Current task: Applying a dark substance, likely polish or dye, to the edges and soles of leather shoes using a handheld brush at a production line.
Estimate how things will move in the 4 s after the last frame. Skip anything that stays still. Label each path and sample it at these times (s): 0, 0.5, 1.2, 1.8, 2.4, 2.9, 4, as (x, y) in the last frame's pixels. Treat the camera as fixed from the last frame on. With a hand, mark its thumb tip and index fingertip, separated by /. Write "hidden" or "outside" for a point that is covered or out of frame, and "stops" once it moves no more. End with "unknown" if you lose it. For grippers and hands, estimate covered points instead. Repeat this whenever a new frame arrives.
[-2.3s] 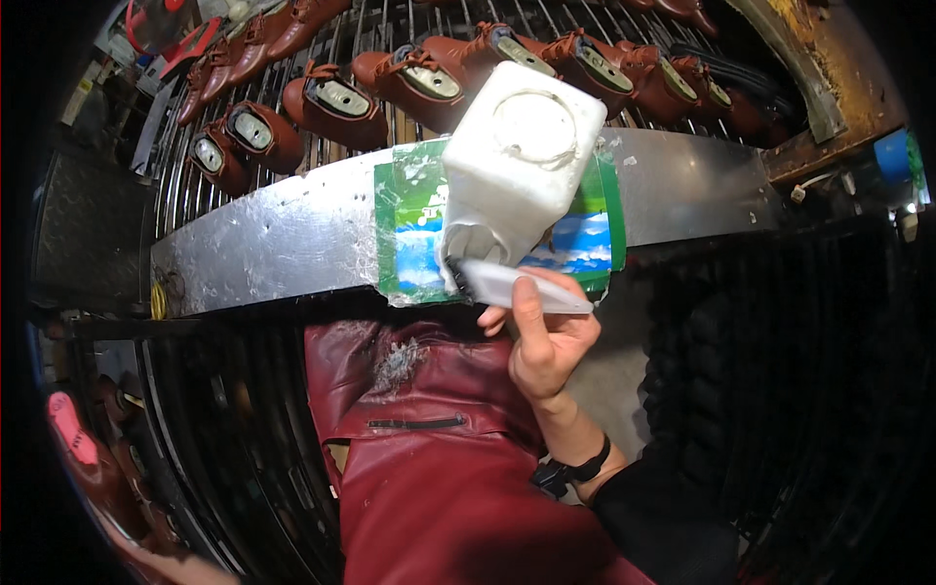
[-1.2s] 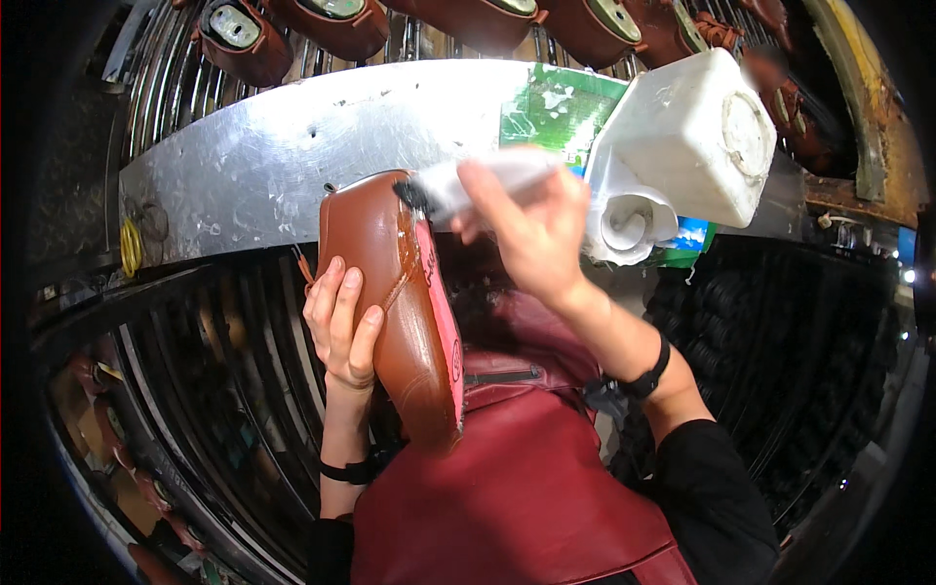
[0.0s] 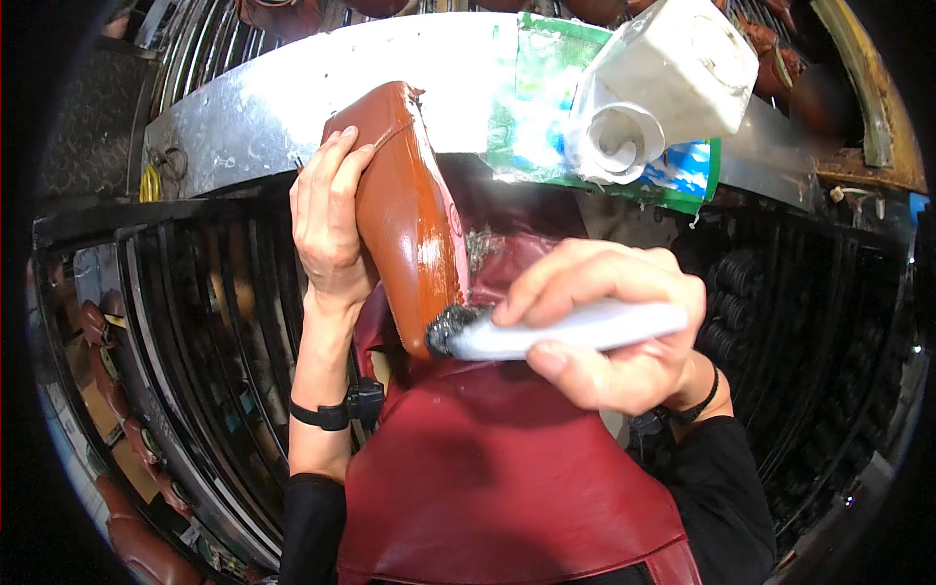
white-handled brush with black bristles: (556, 331) (563, 70) (646, 170) (544, 296) (602, 232) (614, 67) (548, 102)
brown leather shoe with pink underside: (398, 216) (365, 79) (429, 181) (421, 184) (378, 155) (355, 130) (239, 22)
left hand: (380, 190)/(366, 145) (364, 129)/(351, 39) (368, 228)/(360, 167) (343, 190)/(370, 158) (310, 133)/(350, 111) (338, 136)/(371, 116) (234, 10)/(205, 30)
right hand: (532, 348)/(535, 312) (561, 117)/(540, 54) (669, 149)/(647, 160) (533, 302)/(536, 283) (578, 261)/(557, 197) (577, 81)/(560, 39) (572, 101)/(548, 98)

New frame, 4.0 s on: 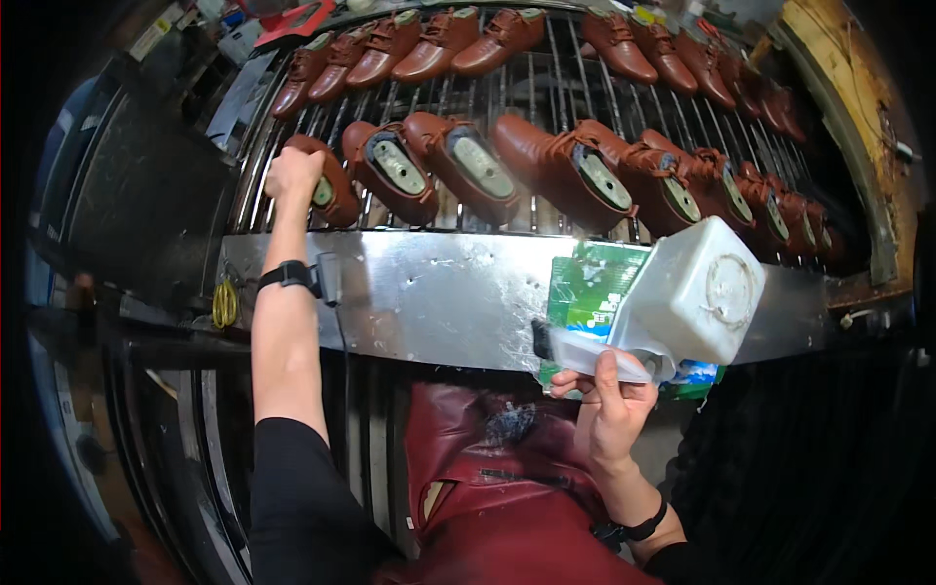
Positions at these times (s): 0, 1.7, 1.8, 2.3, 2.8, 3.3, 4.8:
white-handled brush with black bristles: (588, 352) (636, 385) (624, 387) (536, 307) (537, 520) (569, 520) (634, 368)
brown leather shoe with pink underside: (326, 183) (352, 187) stops
brown leather shoe with pink underside: hidden (467, 406) (467, 407) (467, 402) (469, 407) (483, 410) (500, 411)
left hand: (317, 157)/(288, 164) (452, 407)/(442, 395) (454, 411)/(454, 406) (455, 407)/(455, 404) (464, 399)/(455, 385) (480, 393)/(470, 359) (454, 448)/(458, 396)
right hand: (605, 354)/(588, 346) (652, 376)/(637, 377) (648, 375)/(631, 377) (536, 303)/(536, 299) (535, 526)/(533, 515) (561, 523)/(561, 505) (661, 348)/(644, 356)

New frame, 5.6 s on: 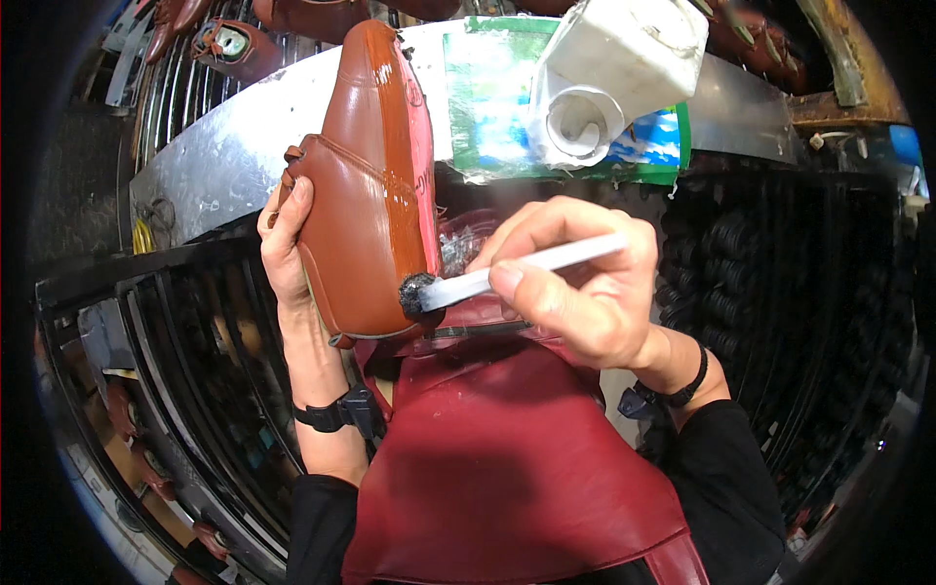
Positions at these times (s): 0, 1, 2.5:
white-handled brush with black bristles: (509, 272) (450, 18) (576, 117)
brown leather shoe with pink underside: (369, 193) (306, 173) (160, 110)
left hand: (300, 180)/(325, 151) (382, 160)/(332, 115) (130, 102)/(131, 107)
right hand: (496, 275)/(501, 270) (471, 34)/outside (626, 150)/(661, 116)

